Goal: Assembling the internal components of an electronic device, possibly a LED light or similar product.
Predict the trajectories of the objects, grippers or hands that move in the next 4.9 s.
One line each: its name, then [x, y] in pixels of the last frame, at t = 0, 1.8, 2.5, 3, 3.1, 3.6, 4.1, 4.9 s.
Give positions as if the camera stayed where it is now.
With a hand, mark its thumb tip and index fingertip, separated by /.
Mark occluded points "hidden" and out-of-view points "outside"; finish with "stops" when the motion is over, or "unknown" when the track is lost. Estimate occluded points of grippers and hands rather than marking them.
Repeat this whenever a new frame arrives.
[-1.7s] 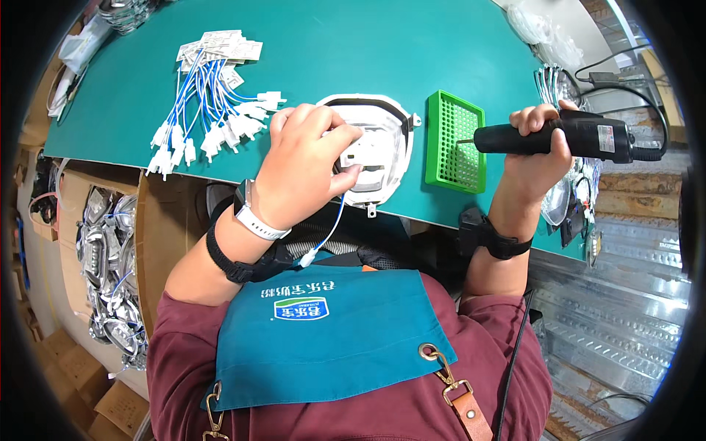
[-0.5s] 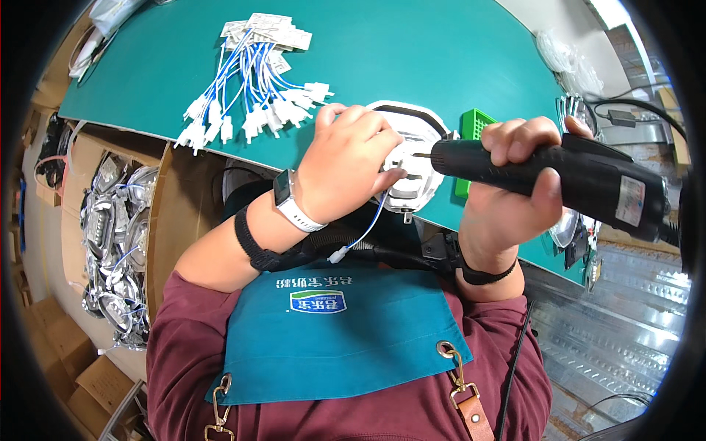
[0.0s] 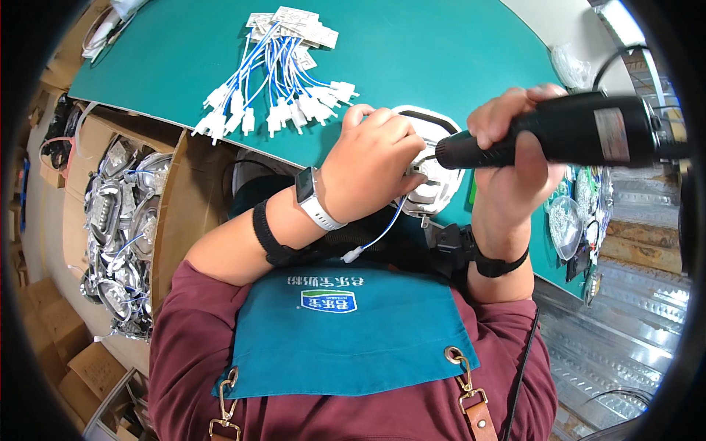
black electric screwdriver: [552, 135] [540, 240] [545, 241] [550, 237] [550, 237] [548, 239] [550, 231] [542, 231]
silver lamp housing with wired LED board: [417, 160] [121, 185] stops
stack of silver lamp housings: hidden outside outside outside outside outside outside [437, 25]
silver lamp housing: hidden outside outside outside outside outside outside [456, 9]
left hand: [412, 176]/[421, 151] [88, 107]/[75, 106] outside outside outside outside outside [403, 80]/[393, 68]
right hand: [513, 132]/[534, 86] [558, 240]/[552, 211] [552, 252]/[544, 217] [544, 241]/[534, 207] [542, 239]/[533, 205] [543, 243]/[533, 207] [547, 248]/[536, 208] [551, 241]/[536, 206]

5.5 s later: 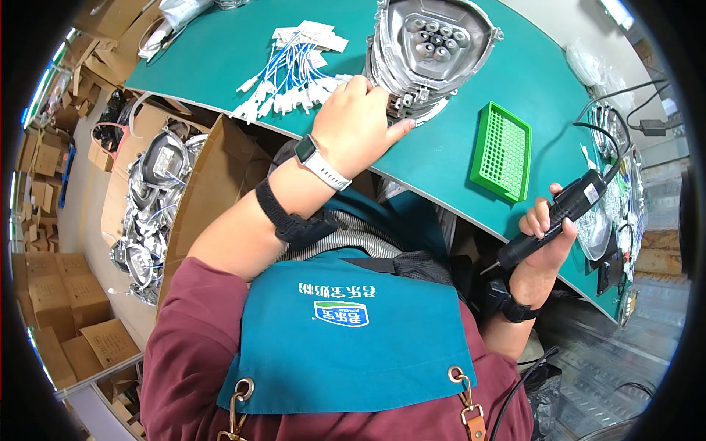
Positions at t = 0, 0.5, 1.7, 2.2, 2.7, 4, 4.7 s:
stack of silver lamp housings: [425, 61] [425, 69] [423, 77] [421, 78] [421, 81] [413, 88] [421, 88]
silver lamp housing: [436, 40] [437, 41] [442, 43] [435, 39] [437, 52] [429, 66] [430, 65]
left hand: [407, 121]/[379, 106] [394, 111]/[379, 106] [405, 51]/[398, 60] [406, 59]/[406, 60] [395, 68]/[400, 64] [382, 133]/[375, 121] [402, 112]/[388, 108]

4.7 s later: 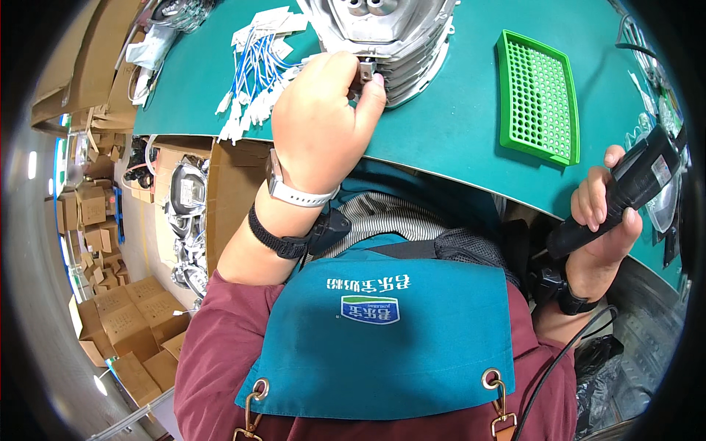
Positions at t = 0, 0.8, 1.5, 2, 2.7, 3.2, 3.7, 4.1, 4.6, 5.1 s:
stack of silver lamp housings: [386, 44] [378, 48] [371, 47] [366, 32] [363, 23] [366, 21] [428, 28] [455, 22] stops
silver lamp housing: [375, 11] [355, 11] [340, 7] [330, 4] [319, 2] [348, 15] outside outside outside outside
left hand: [378, 81]/[359, 83] [373, 106]/[352, 112] [370, 107]/[342, 119] [353, 109]/[337, 122] [342, 108]/[332, 119] [376, 119]/[359, 126] [419, 143]/[404, 141] [421, 150]/[412, 144] [421, 152]/[414, 149] [416, 160]/[404, 148]
right hand: [637, 211]/[605, 149] [634, 213]/[599, 149] [631, 213]/[603, 151] [629, 218]/[594, 152] [617, 225]/[588, 157] [625, 221]/[595, 158] [637, 207]/[616, 163] [640, 195]/[624, 156] stops

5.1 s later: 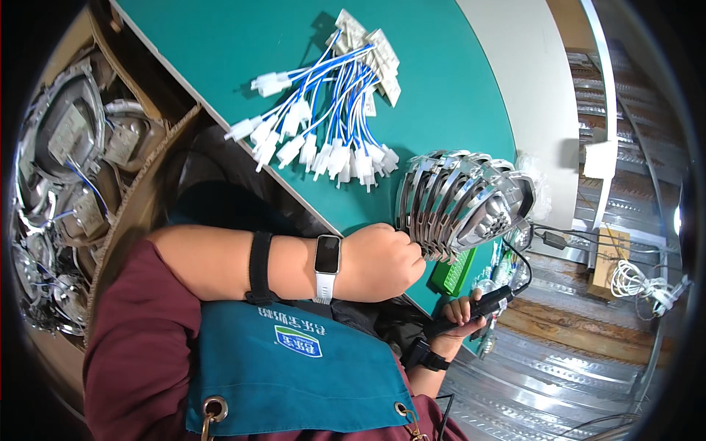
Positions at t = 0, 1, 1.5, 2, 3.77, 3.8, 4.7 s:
black electric screwdriver: [472, 311] [523, 309] [522, 276] [527, 255] [550, 333] [549, 333] [556, 322]
stack of silver lamp housings: [460, 203] [493, 237] stops
silver lamp housing: [494, 209] [505, 220] stops
white LED board with blue wire: hidden [368, 47] [372, 50] [399, 37] [493, 232] [493, 231] [493, 222]
left hand: [398, 277]/[401, 269] [362, 47]/[375, 37] [363, 49]/[383, 40] [376, 31]/[401, 25] [472, 230]/[503, 223] [472, 229]/[503, 223] [470, 225]/[499, 216]
right hand: [484, 318]/[479, 298] [535, 311]/[543, 295] [526, 271]/[535, 258] [524, 244]/[533, 245] [541, 381]/[579, 333] [540, 381]/[578, 334] [545, 375]/[582, 333]

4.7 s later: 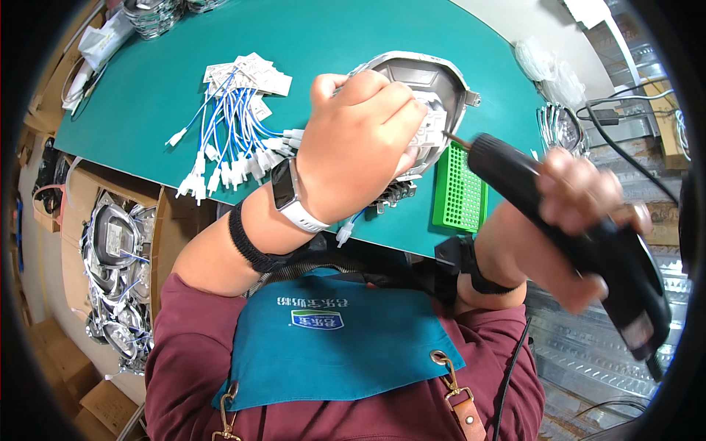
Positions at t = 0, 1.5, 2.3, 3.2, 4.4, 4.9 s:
black electric screwdriver: [574, 226] [561, 179] [573, 218] [580, 236] [566, 203] [559, 192]
left hand: [403, 145]/[422, 115] [402, 142]/[418, 113] [402, 146]/[422, 112] [414, 184]/[440, 150] [401, 145]/[417, 112] [400, 144]/[415, 112]
right hand: [582, 334]/[631, 232] [563, 164]/[573, 152] [621, 304]/[637, 193] [631, 311]/[645, 226] [611, 299]/[626, 182] [612, 282]/[620, 174]

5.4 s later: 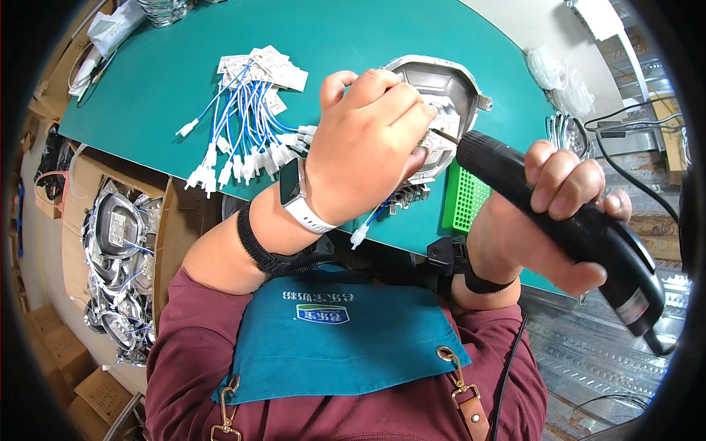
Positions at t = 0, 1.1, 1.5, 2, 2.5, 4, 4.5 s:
black electric screwdriver: [565, 215] [566, 243] [585, 236] [603, 267] [571, 189] [543, 148] [546, 147]
silver lamp housing: [428, 110] [428, 110] [428, 110] [428, 110] [428, 110] [430, 72] [67, 241]
white LED board with blue wire: [438, 129] [433, 128] [429, 125] [448, 130] [440, 117] [438, 80] [68, 246]
left hand: [416, 149]/[432, 118] [419, 142]/[432, 117] [417, 138]/[430, 110] [435, 145]/[445, 113] [427, 131]/[437, 97] [422, 2]/[408, 6] [47, 242]/[53, 234]
right hand: [595, 317]/[615, 206] [563, 320]/[614, 214] [574, 297]/[606, 180] [618, 343]/[654, 272] [579, 181]/[577, 158] [543, 139]/[548, 129] [553, 139]/[550, 125]

